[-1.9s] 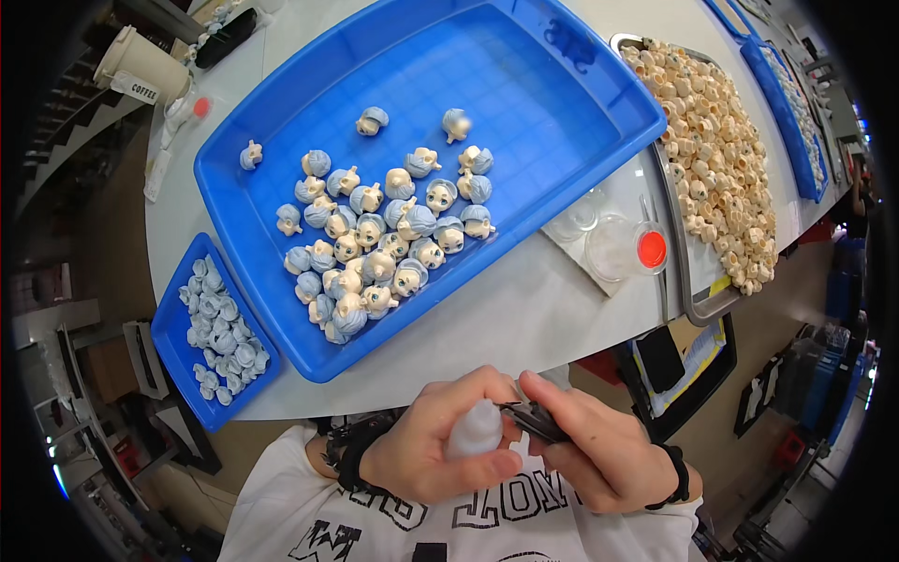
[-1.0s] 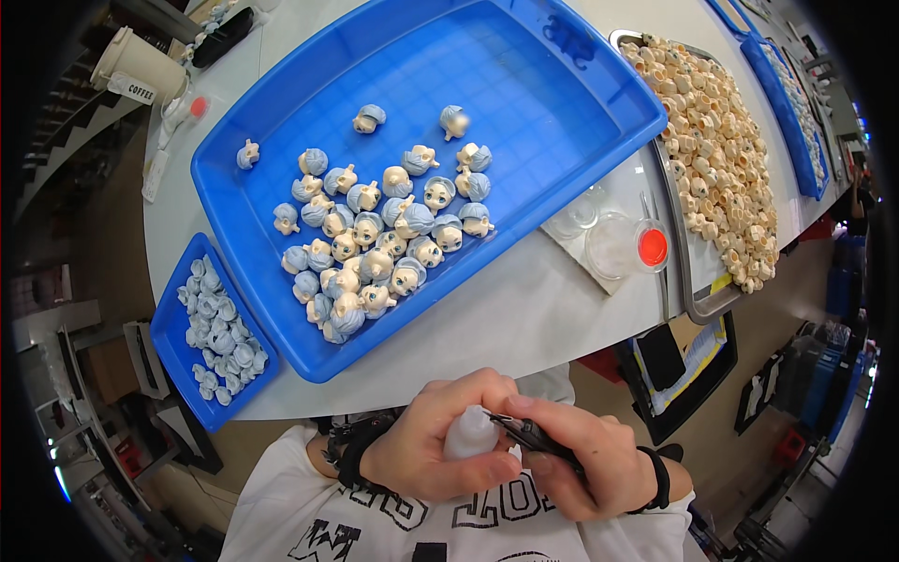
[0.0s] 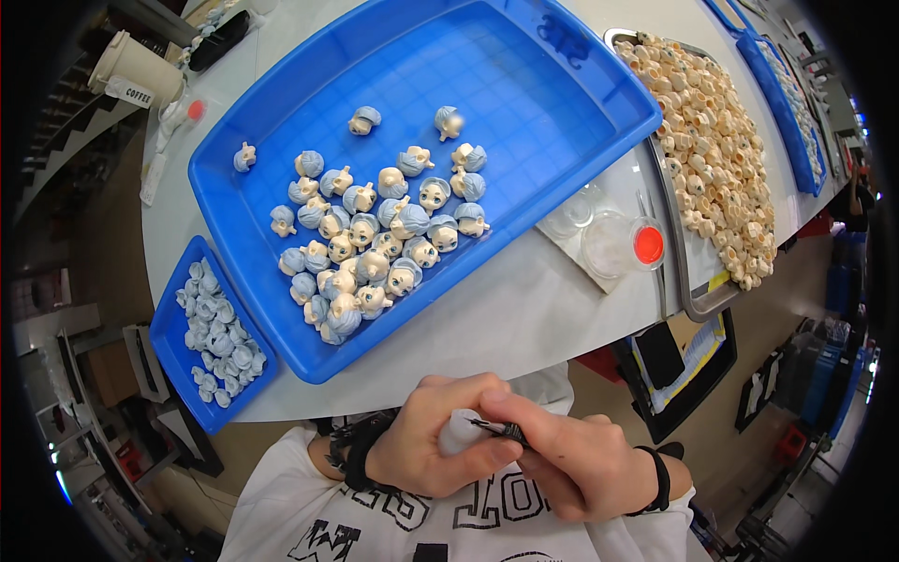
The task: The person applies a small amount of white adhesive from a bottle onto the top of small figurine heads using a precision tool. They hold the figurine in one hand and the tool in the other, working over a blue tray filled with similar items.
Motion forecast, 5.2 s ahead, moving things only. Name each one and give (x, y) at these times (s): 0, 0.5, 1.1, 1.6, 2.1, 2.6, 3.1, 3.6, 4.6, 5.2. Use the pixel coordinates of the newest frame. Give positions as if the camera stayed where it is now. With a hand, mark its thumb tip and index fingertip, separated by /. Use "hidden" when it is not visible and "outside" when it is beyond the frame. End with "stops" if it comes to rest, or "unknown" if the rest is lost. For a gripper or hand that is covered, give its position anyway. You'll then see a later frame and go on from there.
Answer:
translucent white glue bottle: (458, 433) (456, 428) (454, 425) (452, 425) (453, 430) (459, 420) (458, 428) (458, 439) (457, 424) (459, 411)
left hand: (517, 449)/(513, 424) (510, 448)/(516, 428) (503, 442)/(509, 426) (501, 439)/(502, 430) (499, 446)/(510, 425) (516, 439)/(511, 408) (515, 445)/(515, 414) (500, 466)/(516, 444) (495, 425)/(497, 411) (495, 407)/(491, 393)
right hand: (526, 454)/(494, 396) (536, 446)/(495, 397) (533, 440)/(498, 386) (526, 444)/(494, 387) (546, 447)/(499, 384) (527, 441)/(513, 367) (533, 454)/(502, 376) (543, 455)/(492, 387) (540, 447)/(501, 371) (526, 444)/(502, 371)

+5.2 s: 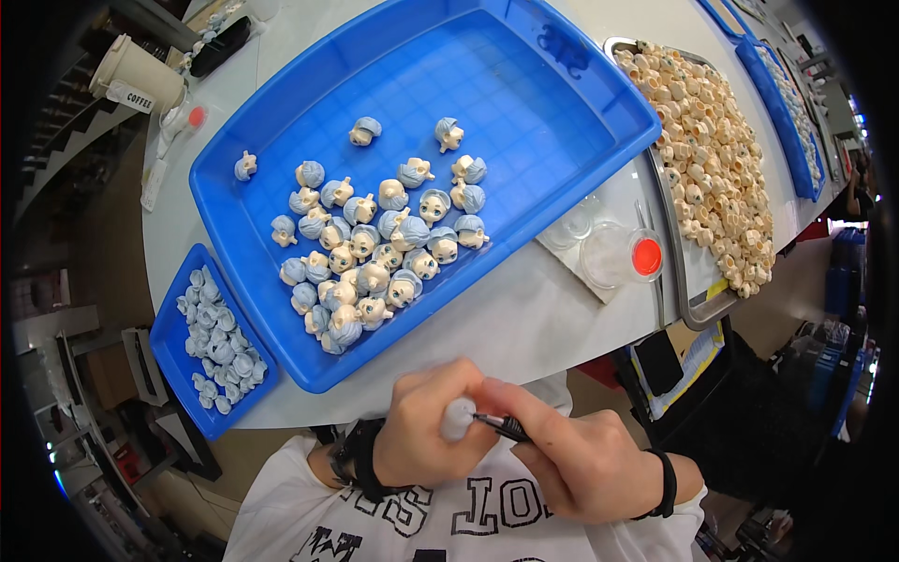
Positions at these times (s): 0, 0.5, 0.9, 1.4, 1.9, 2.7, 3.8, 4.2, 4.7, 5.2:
translucent white glue bottle: (457, 420) (461, 455) (461, 429) (457, 417) (462, 454) (460, 446) (460, 446) (459, 444) (453, 438) (454, 438)
black utility knife: (511, 427) (519, 451) (516, 436) (514, 429) (520, 456) (512, 442) (519, 443) (518, 442) (501, 430) (506, 429)
left hand: (493, 416)/(489, 402) (498, 461)/(504, 442) (493, 426)/(488, 414) (490, 403)/(478, 400) (503, 465)/(505, 448) (501, 465)/(514, 446) (500, 464)/(514, 437) (502, 461)/(514, 436) (495, 452)/(505, 437) (495, 452)/(510, 430)
right hand: (524, 452)/(499, 382) (544, 464)/(496, 399) (533, 454)/(504, 388) (528, 450)/(503, 386) (543, 469)/(498, 410) (524, 455)/(481, 393) (531, 459)/(490, 386) (530, 459)/(490, 388) (511, 447)/(473, 390) (509, 445)/(474, 388)

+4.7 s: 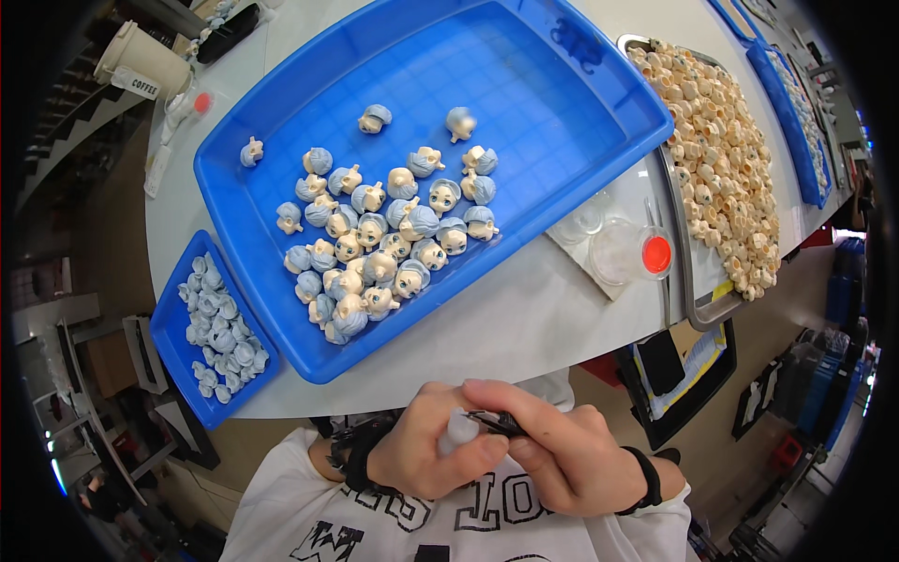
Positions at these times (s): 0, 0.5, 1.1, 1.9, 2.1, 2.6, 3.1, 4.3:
black utility knife: (506, 424) (511, 423) (517, 446) (533, 447) (533, 444) stops
left hand: (499, 447)/(509, 432) (499, 446)/(514, 424) (506, 465)/(508, 442) (516, 486)/(490, 449) (521, 470)/(493, 442) (519, 463)/(494, 444) (520, 464)/(494, 444) (521, 456)/(499, 439)
right hand: (514, 442)/(479, 383) (513, 440)/(480, 382) (541, 456)/(509, 405) (570, 439)/(524, 412) (574, 437)/(529, 411) (571, 431)/(533, 405) (568, 428)/(532, 406) (583, 434)/(537, 400)

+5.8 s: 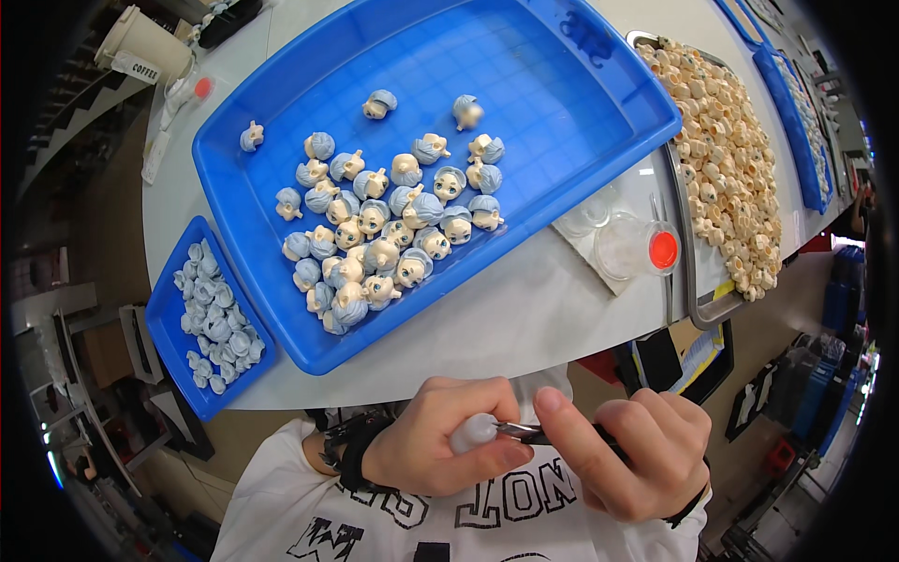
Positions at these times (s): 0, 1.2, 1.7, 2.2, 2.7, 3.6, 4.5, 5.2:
translucent white glue bottle: (472, 434) (471, 424) (473, 424) (480, 410) (477, 427) (504, 426) (516, 394) (516, 395)
black utility knife: (539, 436) (518, 426) (514, 422) (524, 409) (525, 427) (595, 392) (589, 391) (565, 401)
left hand: (527, 451)/(503, 432) (513, 450)/(537, 419) (522, 455)/(527, 414) (529, 432)/(536, 398) (526, 457)/(546, 409) (528, 450)/(518, 438) (531, 427)/(530, 409) (536, 424)/(529, 413)
right hand: (583, 434)/(547, 395) (528, 428)/(520, 381) (514, 436)/(511, 379) (527, 421)/(528, 372) (523, 437)/(524, 383) (583, 404)/(590, 377) (597, 418)/(585, 371) (568, 422)/(561, 383)

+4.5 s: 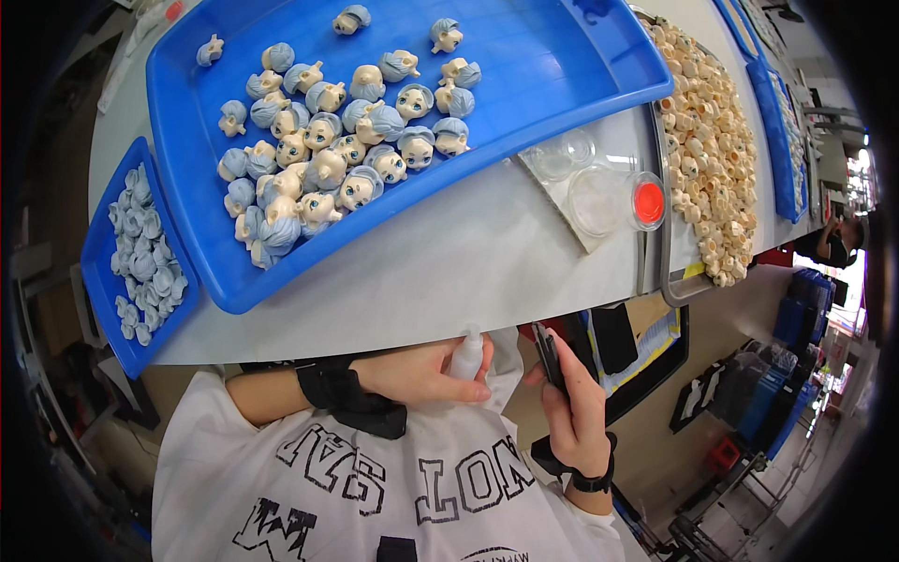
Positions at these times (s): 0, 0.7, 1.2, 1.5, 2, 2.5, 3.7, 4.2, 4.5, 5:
black utility knife: (549, 361) (522, 370) (518, 367) (514, 360) (515, 358) (516, 360) (531, 367) stops
left hand: (483, 398)/(482, 378) (489, 394)/(481, 381) (490, 395)/(483, 385) (491, 397)/(482, 385) (489, 397)/(479, 386) (505, 366)/(484, 381) (500, 354)/(467, 391) stops
right hand: (556, 392)/(546, 337) (525, 393)/(519, 349) (526, 393)/(517, 343) (533, 387)/(520, 339) (537, 387)/(522, 337) (532, 384)/(519, 335) (545, 388)/(529, 353) (539, 390)/(526, 356) (547, 386)/(529, 352) (551, 384)/(529, 351)

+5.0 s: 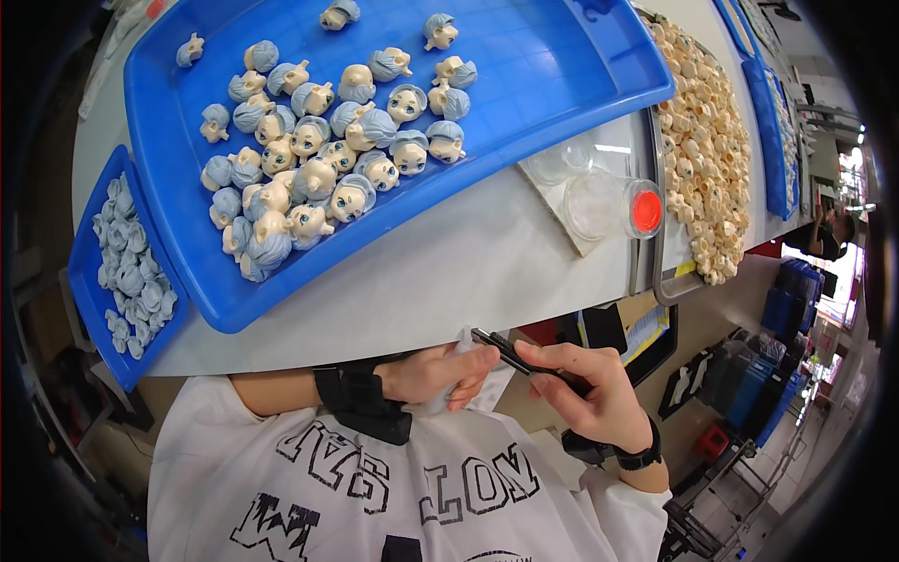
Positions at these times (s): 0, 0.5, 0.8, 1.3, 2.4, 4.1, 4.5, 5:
translucent white glue bottle: (461, 347) (468, 352) (467, 360) (464, 379) (460, 404) (470, 426) (473, 442) (458, 417)
black utility knife: (521, 362) (553, 356) (565, 365) (558, 340) (543, 285) (573, 381) (567, 390) (573, 380)
left hand: (494, 351)/(462, 386) (490, 355)/(467, 388) (498, 399)/(465, 387) (487, 422)/(470, 402) (488, 445)/(481, 410) (498, 464)/(515, 411) (505, 468)/(513, 393) (501, 462)/(498, 360)
right hand: (544, 383)/(523, 352) (563, 383)/(556, 339) (570, 389)/(570, 348) (549, 351)/(561, 312) (539, 298)/(551, 250) (562, 399)/(562, 359) (561, 409)/(553, 369) (561, 410)/(555, 369)

